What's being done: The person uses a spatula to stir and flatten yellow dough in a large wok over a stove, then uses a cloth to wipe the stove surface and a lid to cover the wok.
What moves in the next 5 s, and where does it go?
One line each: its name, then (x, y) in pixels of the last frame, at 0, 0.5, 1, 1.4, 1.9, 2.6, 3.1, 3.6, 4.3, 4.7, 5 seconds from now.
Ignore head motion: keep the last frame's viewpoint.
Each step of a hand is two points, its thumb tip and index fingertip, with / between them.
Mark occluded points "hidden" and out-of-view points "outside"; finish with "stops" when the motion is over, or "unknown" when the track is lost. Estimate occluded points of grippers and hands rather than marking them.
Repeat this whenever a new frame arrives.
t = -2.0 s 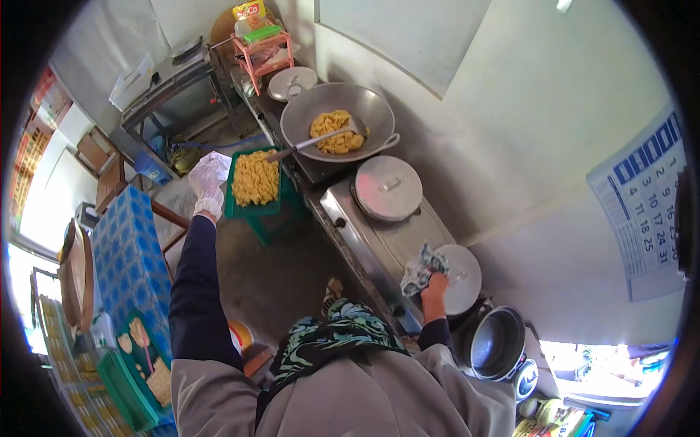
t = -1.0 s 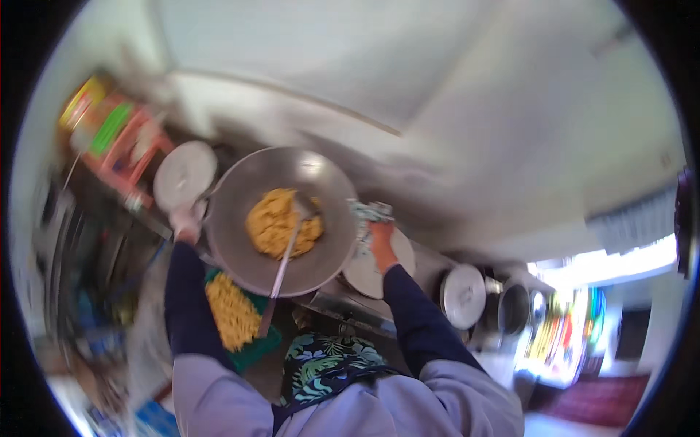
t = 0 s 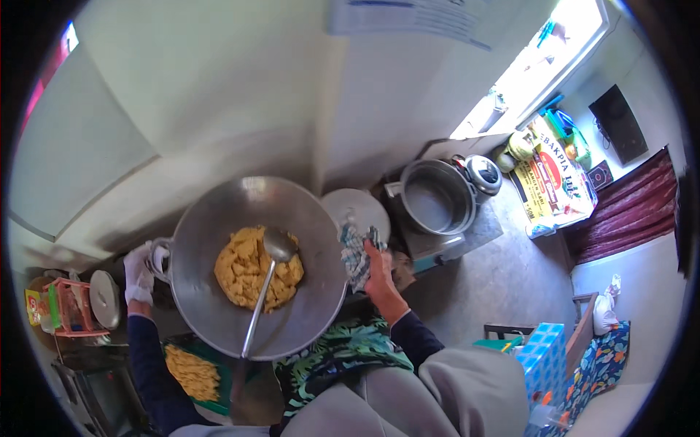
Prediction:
large metal wok with yellow dough: (258, 268) (428, 201) (433, 195) (444, 196) (447, 198) hidden hidden hidden hidden hidden hidden
checkered cloth: (357, 253) (502, 199) (489, 175) (490, 168) (489, 183) outside outside (96, 429) (105, 422) outside outside
white tissue: (157, 260) (320, 177) (363, 197) (394, 217) (353, 245) outside outside outside outside outside outside
left hand: (147, 244)/(155, 244) (330, 166)/(332, 163) (372, 186)/(377, 187) (385, 213)/(386, 208) (346, 251)/(353, 249) outside outside outside outside outside outside
right hand: (368, 238)/(361, 236) (506, 188)/(502, 189) (496, 168)/(495, 171) (489, 160)/(490, 159) (498, 169)/(492, 160) outside/(250, 426) outside unknown

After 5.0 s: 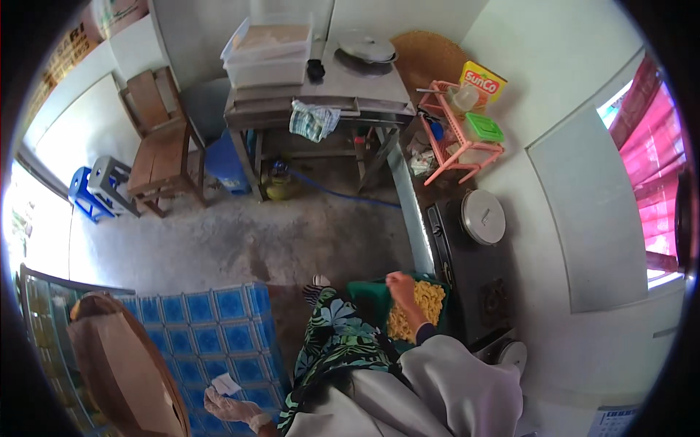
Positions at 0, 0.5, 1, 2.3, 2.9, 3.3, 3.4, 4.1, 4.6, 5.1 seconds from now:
white tissue: (226, 385) hidden hidden hidden (229, 366) stops
round woven bamboo tray: (427, 63) (427, 63) (427, 63) (432, 53) (432, 55) (434, 54) (433, 55) (435, 55) (430, 48) (430, 48)
large domed metal lid: hidden hidden hidden hidden hidden hidden hidden hidden (480, 18) (351, 44)
left hand: (210, 393)/(206, 387) (225, 184)/(212, 176) (285, 47)/(276, 38) (436, 46)/(438, 33) (441, 48)/(441, 35) (441, 47)/(441, 34) (441, 47)/(440, 34) (446, 47)/(446, 34) (450, 37)/(441, 32) (325, 66)/(320, 63)
right hand: (385, 275)/(385, 273) (432, 159)/(430, 163) (480, 56)/(481, 59) (450, 43)/(445, 49) (454, 79)/(454, 82) (455, 82)/(456, 85) (455, 83)/(456, 86) (463, 76)/(465, 78) (501, 6)/(500, 6) (366, 7)/(358, 15)

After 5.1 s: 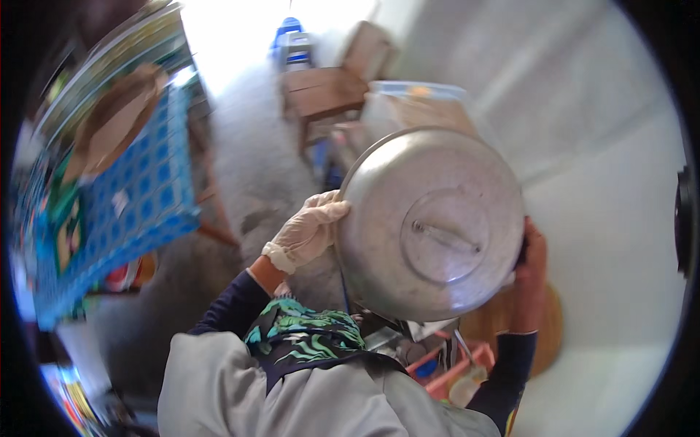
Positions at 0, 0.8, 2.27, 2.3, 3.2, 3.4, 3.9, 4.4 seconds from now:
white tissue: (119, 202) (119, 202) (76, 338) (79, 340) hidden hidden hidden hidden
large domed metal lid: (431, 224) (143, 318) (88, 366) (90, 372) hidden hidden hidden hidden
left hand: (342, 203)/(353, 195) (127, 342)/(132, 340) (75, 391)/(76, 391) (76, 397)/(76, 397) unknown
right hand: (522, 216)/(507, 213) (206, 226)/(211, 226) (88, 339)/(90, 341) (90, 340)/(92, 342) unknown

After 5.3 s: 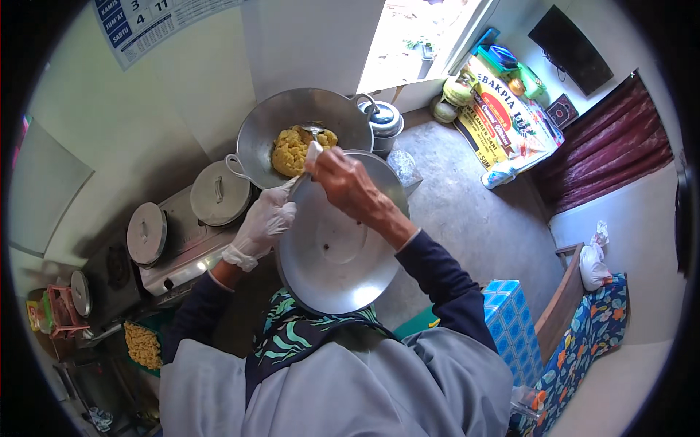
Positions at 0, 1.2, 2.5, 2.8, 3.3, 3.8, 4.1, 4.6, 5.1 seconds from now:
white tissue: (314, 154) hidden hidden hidden hidden hidden (209, 365) (203, 401) (160, 301)
large domed metal lid: (342, 233) (287, 105) (284, 127) (281, 128) (283, 120) (219, 190) stops
left hand: (294, 212)/(291, 213) (254, 176)/(257, 174) (238, 330)/(246, 316) (223, 339)/(230, 325) (232, 359)/(238, 345) (237, 369)/(240, 360) (233, 400)/(232, 389) (198, 405)/(202, 402) (152, 377)/(157, 374)
right hand: (320, 178)/(312, 170) (354, 162)/(349, 157) (300, 127)/(302, 120) (305, 117)/(308, 111) (301, 110)/(309, 101) (236, 173)/(224, 172) (208, 362)/(199, 370) (200, 395)/(204, 398) (154, 305)/(157, 304)

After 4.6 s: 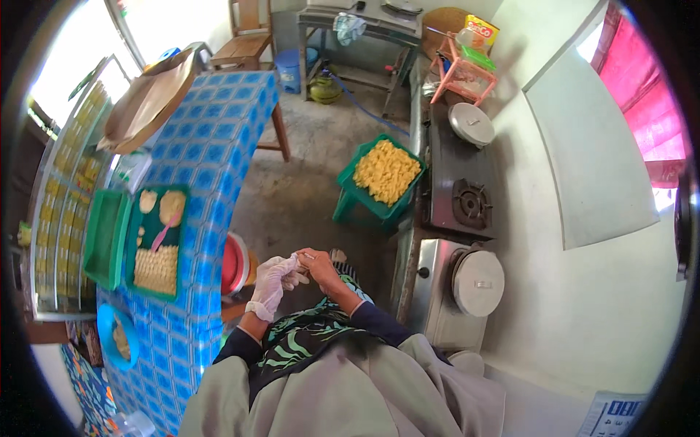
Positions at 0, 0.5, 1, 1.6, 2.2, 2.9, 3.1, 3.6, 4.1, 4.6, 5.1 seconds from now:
white tissue: (294, 260) (411, 219) (407, 206) (367, 166) (195, 301) (291, 100) (282, 94) (240, 91) (244, 77) stops
green tray of yellow dough chunks: (385, 174) (385, 174) (381, 173) (295, 184) (166, 347) (242, 138) (246, 123) (209, 125) stops
left hand: (293, 259)/(294, 267) (349, 158)/(349, 165) (353, 146)/(358, 155) (239, 251)/(260, 239) (180, 414)/(185, 403) (189, 184)/(212, 175) (201, 170)/(220, 165) (193, 253)/(208, 250) (179, 279)/(185, 284) (183, 298)/(191, 299) (174, 318)/(178, 315)
right hand: (303, 257)/(297, 254) (411, 212)/(410, 213) (414, 199)/(410, 202) (354, 159)/(356, 168) (190, 282)/(195, 287) (289, 93)/(291, 99) (278, 89)/(282, 93) (241, 82)/(243, 84) (246, 71)/(253, 70) (182, 233)/(175, 228) (175, 256)/(177, 243)

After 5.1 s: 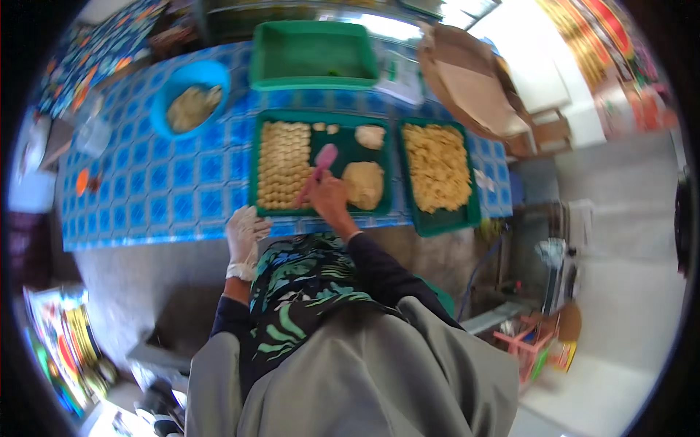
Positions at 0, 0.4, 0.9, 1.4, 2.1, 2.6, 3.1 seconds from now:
pink plastic spatula: (322, 166) (334, 164) (450, 180) (453, 232) (459, 190) (464, 199) (452, 212)
small green cup: (332, 73) (332, 73) (332, 73) (373, 130) (423, 213) (429, 212) (437, 211)
left hand: (246, 214)/(250, 214) (246, 214)/(248, 216) (237, 190)/(238, 188) (310, 69)/(306, 67) (418, 209)/(419, 204) (415, 206)/(413, 202) (414, 190)/(408, 175)
right hand: (303, 183)/(314, 176) (318, 183)/(322, 182) (437, 203)/(442, 187) (445, 253)/(450, 241) (455, 206)/(455, 206) (465, 218)/(466, 214) (460, 221)/(461, 222)

